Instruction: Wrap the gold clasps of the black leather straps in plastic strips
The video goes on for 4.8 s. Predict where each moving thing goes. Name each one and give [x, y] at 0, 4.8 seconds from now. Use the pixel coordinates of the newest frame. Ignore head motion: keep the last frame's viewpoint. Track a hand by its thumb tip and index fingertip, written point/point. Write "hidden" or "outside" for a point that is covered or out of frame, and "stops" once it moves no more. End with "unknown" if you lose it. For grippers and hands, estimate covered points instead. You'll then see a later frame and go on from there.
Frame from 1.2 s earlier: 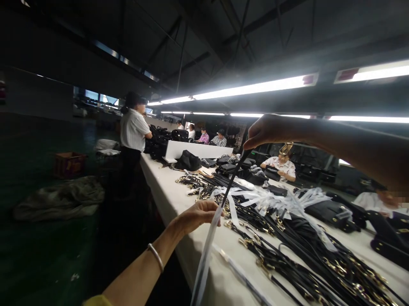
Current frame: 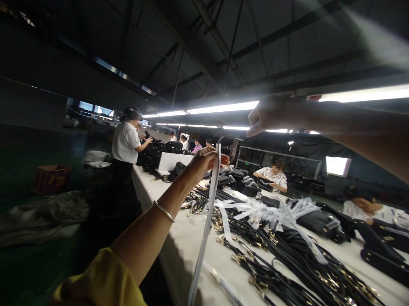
left hand: [225, 160]/[224, 161] [205, 242]/[195, 245]

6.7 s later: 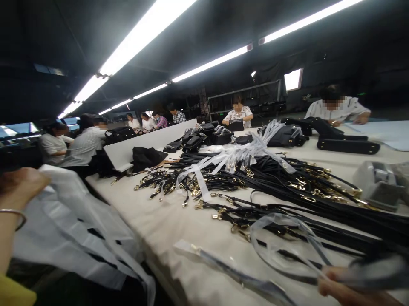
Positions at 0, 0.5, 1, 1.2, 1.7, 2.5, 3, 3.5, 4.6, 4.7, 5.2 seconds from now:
black leather strap with gold clasps: hidden hidden [321, 263] [349, 274] outside outside [333, 210] outside outside outside outside
long translucent plastic sleeve: hidden hidden [281, 212] [292, 212] [301, 225] [297, 237] [274, 251] hidden hidden hidden outside
bunch of white plastic strips: hidden [158, 143] [218, 165] [214, 173] stops

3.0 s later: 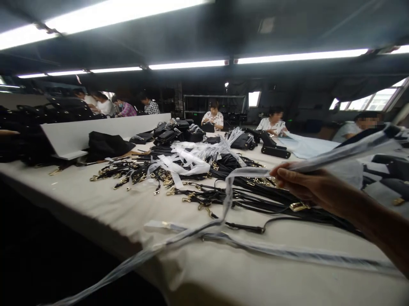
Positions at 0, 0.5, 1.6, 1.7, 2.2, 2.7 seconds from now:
black leather strap with gold clasps: [256, 173] [47, 258] outside outside outside outside
long translucent plastic sleeve: [227, 200] outside outside outside outside hidden
right hand: [277, 172]/[271, 177] outside unknown

